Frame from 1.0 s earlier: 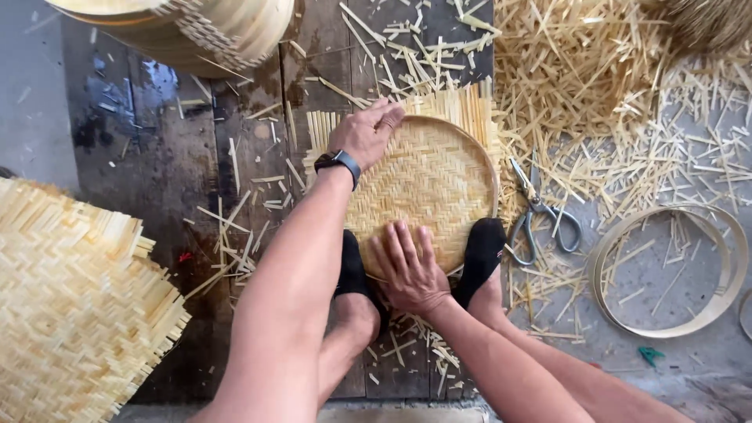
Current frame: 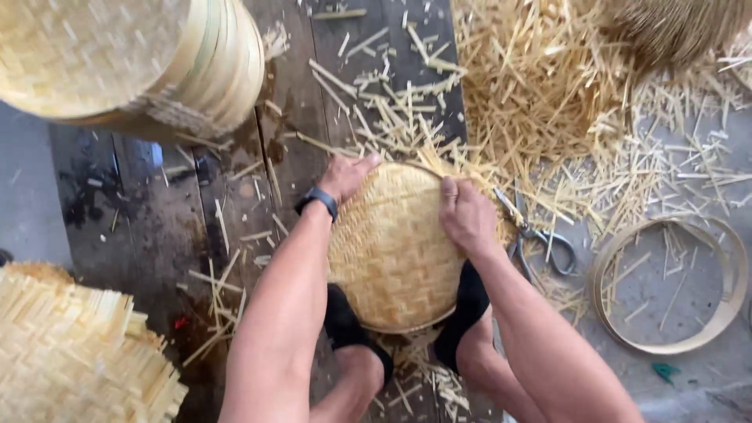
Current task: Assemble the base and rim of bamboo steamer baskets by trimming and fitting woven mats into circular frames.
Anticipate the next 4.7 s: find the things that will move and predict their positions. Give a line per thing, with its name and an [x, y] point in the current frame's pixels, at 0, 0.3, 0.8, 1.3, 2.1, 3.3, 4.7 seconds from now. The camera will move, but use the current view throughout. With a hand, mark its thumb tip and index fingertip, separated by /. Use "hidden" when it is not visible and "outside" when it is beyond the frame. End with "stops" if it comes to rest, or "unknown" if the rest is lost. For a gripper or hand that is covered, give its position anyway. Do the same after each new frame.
woven bamboo mat: [394, 247] [396, 244] [382, 241] [379, 213] [406, 212] [411, 272] [404, 266]
bamboo rim hoop: [396, 248] [398, 246] [382, 244] [379, 217] [406, 212] [411, 272] [404, 266]
metal scissors: [529, 235] [529, 235] [529, 235] [529, 235] [529, 235] [506, 238] [472, 229]
left hand: [377, 158]/[370, 169] [370, 162]/[363, 178] [300, 185]/[314, 188] [251, 212]/[260, 219] [279, 248]/[295, 231] [447, 270]/[366, 244] [448, 282]/[417, 218]
right hand: [454, 169]/[454, 188] [453, 169]/[450, 189] [455, 169]/[454, 186] [598, 173]/[586, 182] [533, 209]/[498, 207] [513, 271]/[524, 256] [476, 233]/[501, 219]

